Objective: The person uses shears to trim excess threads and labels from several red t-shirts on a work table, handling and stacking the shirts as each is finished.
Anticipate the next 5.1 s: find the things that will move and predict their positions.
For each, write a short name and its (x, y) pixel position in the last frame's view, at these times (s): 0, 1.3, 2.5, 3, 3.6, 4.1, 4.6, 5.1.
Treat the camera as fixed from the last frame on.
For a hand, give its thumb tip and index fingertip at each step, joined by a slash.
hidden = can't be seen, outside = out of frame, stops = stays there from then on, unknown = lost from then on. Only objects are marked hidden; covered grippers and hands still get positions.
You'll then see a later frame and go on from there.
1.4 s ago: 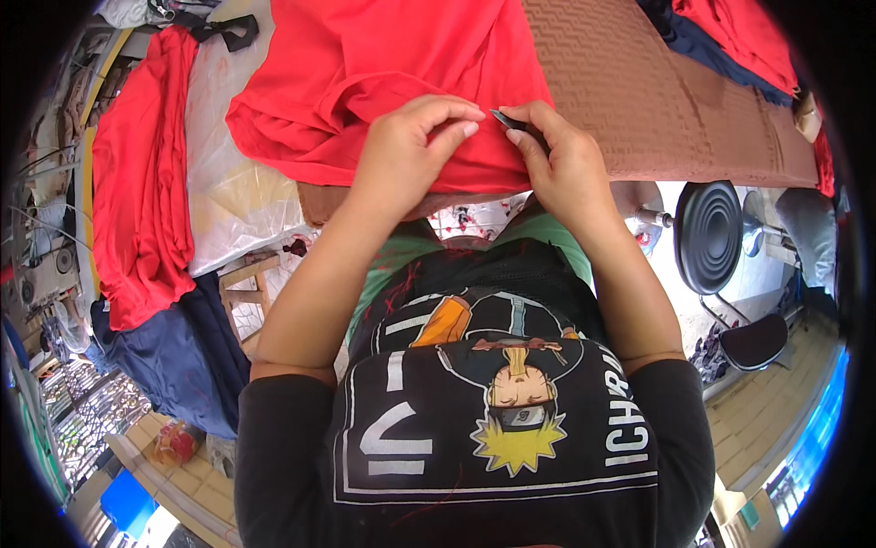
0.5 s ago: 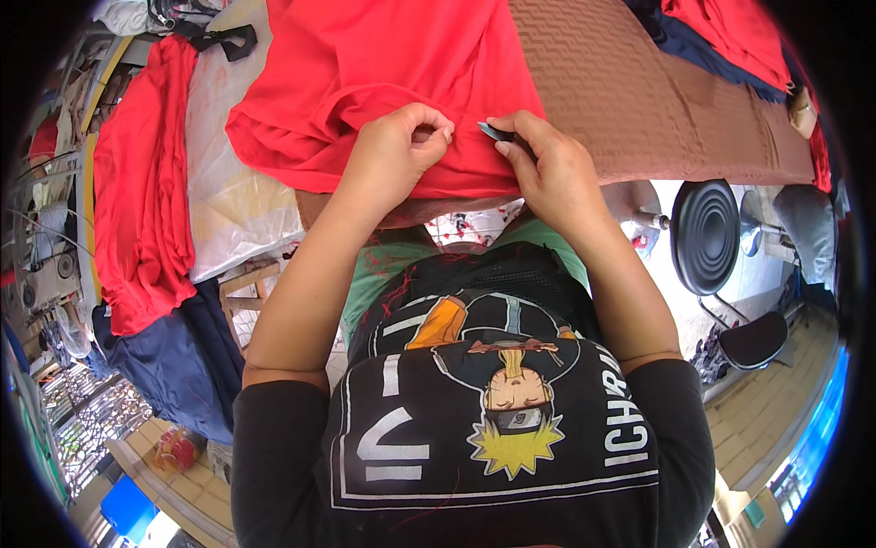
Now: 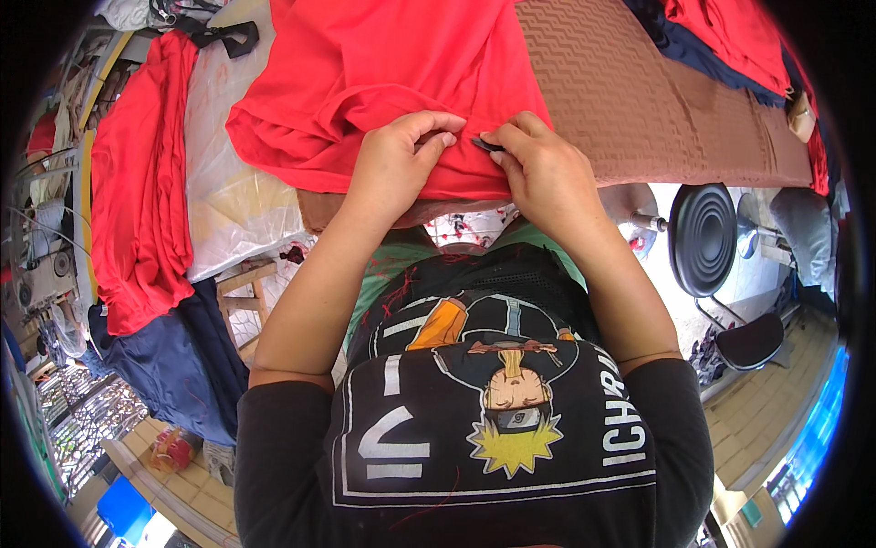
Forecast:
red t-shirt: (394, 71) (394, 8) (126, 41) hidden (410, 62) (405, 69) (403, 79) (402, 80)
black and yellow thread snips: (490, 145) outside hidden (725, 31) (650, 147) (582, 118) (593, 139) (595, 137)
left hand: (448, 136)/(456, 123) (434, 141)/(439, 111) unknown
right hand: (499, 152)/(494, 143) outside unknown

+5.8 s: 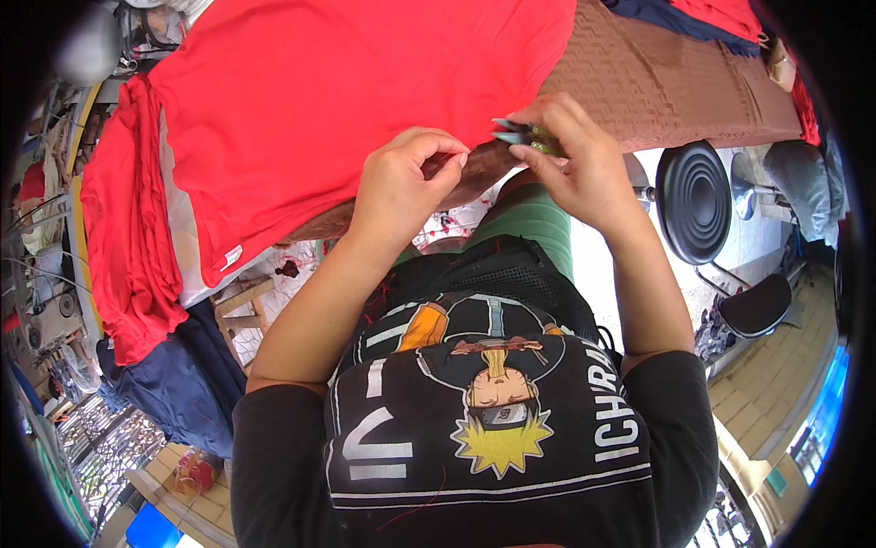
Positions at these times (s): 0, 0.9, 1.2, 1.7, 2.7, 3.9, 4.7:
red t-shirt: (335, 99) (336, 96) (331, 87) (330, 90) (343, 73) (345, 86) (344, 84)
black and yellow thread snips: (526, 136) (529, 133) (497, 141) (498, 119) (540, 104) (543, 145) (548, 146)
left hand: (459, 160)/(460, 150) (468, 152)/(470, 145) (447, 94)/(460, 97) (423, 91)/(443, 92) (474, 92)/(503, 85) (474, 133)/(495, 100) (494, 148)/(508, 130)
right hand: (520, 148)/(523, 124) (519, 147)/(520, 130) (495, 152)/(492, 130) (490, 128)/(485, 102) (519, 114)/(522, 89) (517, 152)/(520, 128) (513, 166)/(512, 168)

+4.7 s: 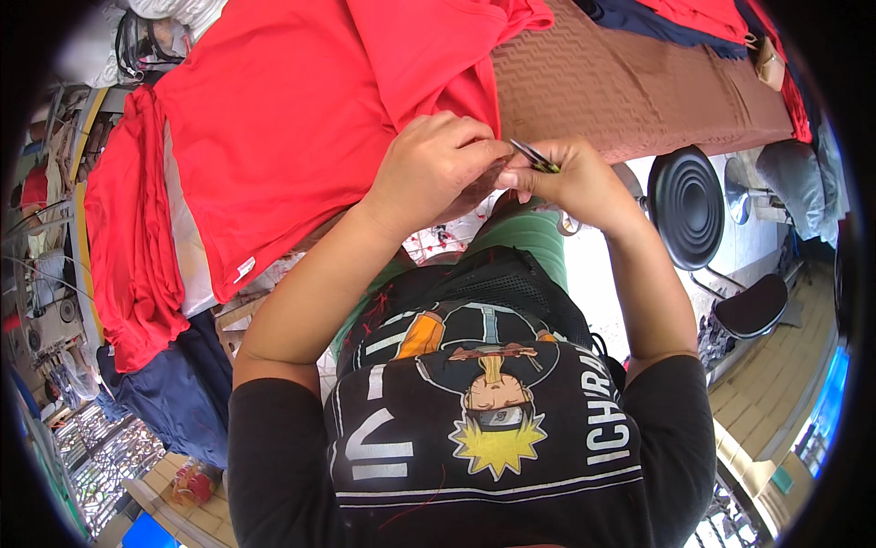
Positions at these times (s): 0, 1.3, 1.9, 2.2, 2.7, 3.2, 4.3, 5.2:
red t-shirt: (342, 103) (322, 76) (321, 82) (323, 82) (328, 75) (307, 30) (318, 95) (342, 87)
black and yellow thread snips: (535, 158) (536, 87) (514, 109) (507, 114) (492, 106) (482, 103) (512, 113) (569, 110)
left hand: (484, 161)/(497, 144) (451, 101)/(453, 74) (445, 100)/(450, 105) (443, 91)/(448, 95) (448, 112)/(450, 115) (442, 89)/(449, 88) (435, 149)/(438, 118) outside/(525, 505)
right hand: (502, 179)/(501, 180) (486, 89)/(484, 78) (493, 123)/(501, 94) (481, 127)/(490, 96) (472, 111)/(472, 87) (479, 109)/(472, 89) (505, 122)/(505, 97) (550, 123)/(556, 95)

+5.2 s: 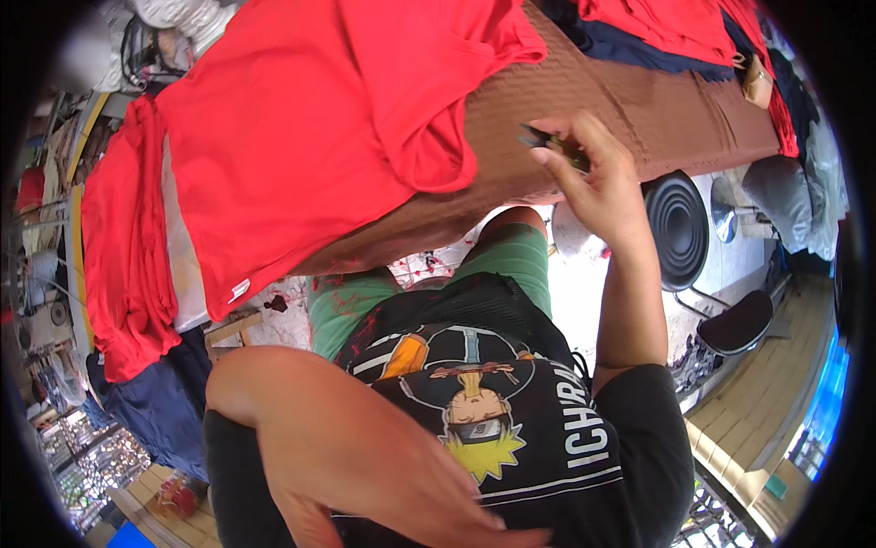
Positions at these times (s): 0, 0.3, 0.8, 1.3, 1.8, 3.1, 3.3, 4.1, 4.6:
red t-shirt: (339, 116) (341, 117) (339, 126) (336, 129) (337, 131) (336, 129) (342, 127) (333, 114) (321, 116)
black and yellow thread snips: (554, 144) (503, 154) (504, 150) (514, 164) (483, 188) (497, 184) (542, 159) (520, 155) (500, 160)
left hand: outside/(511, 516) (442, 181)/(437, 150) (448, 198)/(440, 188) (442, 206)/(442, 195) (439, 213)/(445, 203) (445, 213)/(443, 199) (422, 256)/(434, 237) (438, 153)/(445, 140) (444, 177)/(452, 164)
right hand: (536, 157)/(543, 130) (481, 158)/(487, 145) (465, 156)/(467, 172) (477, 166)/(481, 160) (478, 199)/(482, 175) (481, 190)/(489, 166) (518, 167)/(532, 140) (517, 167)/(512, 142) (510, 175)/(493, 148)

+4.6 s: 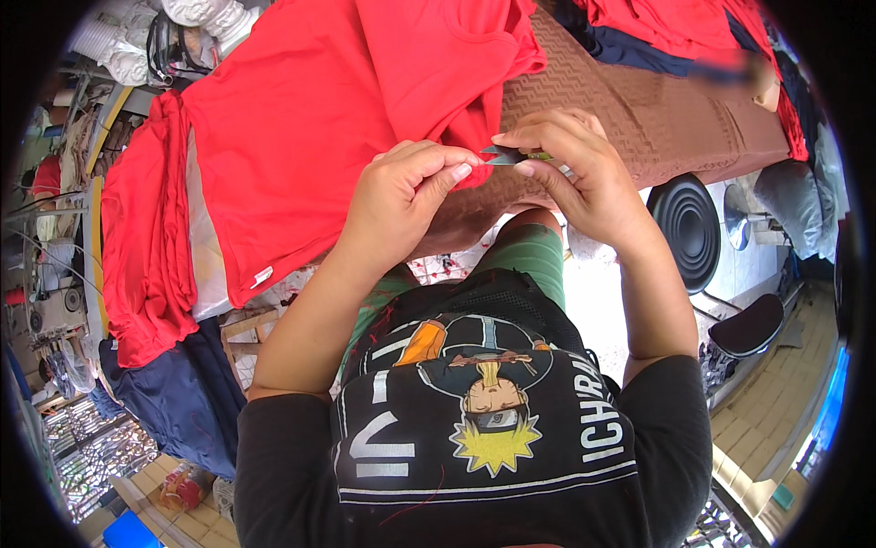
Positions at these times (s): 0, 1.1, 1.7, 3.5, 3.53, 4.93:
red t-shirt: (353, 110) (356, 113) (357, 78) (367, 140) (369, 139) (369, 126)
black and yellow thread snips: (515, 155) (509, 167) (619, 91) (494, 131) (476, 130) (486, 157)
left hand: (463, 170)/(471, 159) (471, 188)/(472, 185) (524, 73)/(518, 58) (320, 172)/(299, 174) (324, 175)/(303, 178) (437, 142)/(434, 137)
right hand: (524, 169)/(508, 143) (531, 164)/(516, 145) (605, 96)/(608, 72) (466, 138)/(463, 138) (453, 142)/(449, 146) (476, 160)/(473, 145)

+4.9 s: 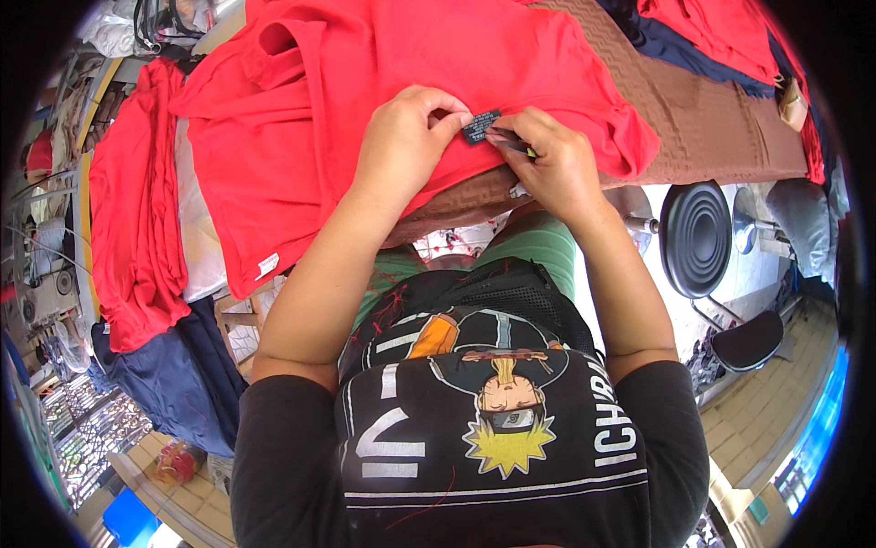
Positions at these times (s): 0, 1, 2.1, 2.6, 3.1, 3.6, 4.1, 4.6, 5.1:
red t-shirt: (383, 99) (372, 99) (373, 111) (364, 111) (362, 124) (376, 129) (388, 123) stops
black and yellow thread snips: (515, 142) (494, 124) (483, 138) (470, 139) (480, 137) (561, 103) (519, 159) (529, 143) (512, 147)
left hand: (459, 120)/(456, 113) (452, 108)/(452, 110) (430, 129)/(424, 124) (433, 127)/(429, 126) (341, 201)/(325, 188) (403, 177)/(399, 171) (492, 173)/(491, 138) (479, 145)/(471, 136) (481, 136)/(472, 134)
right hand: (502, 145)/(501, 127) (492, 132)/(496, 118) (467, 140)/(470, 129) (465, 145)/(471, 134) (470, 139)/(459, 118) (557, 106)/(541, 75) (506, 165)/(505, 143) (509, 139)/(497, 129) (492, 152)/(496, 138)

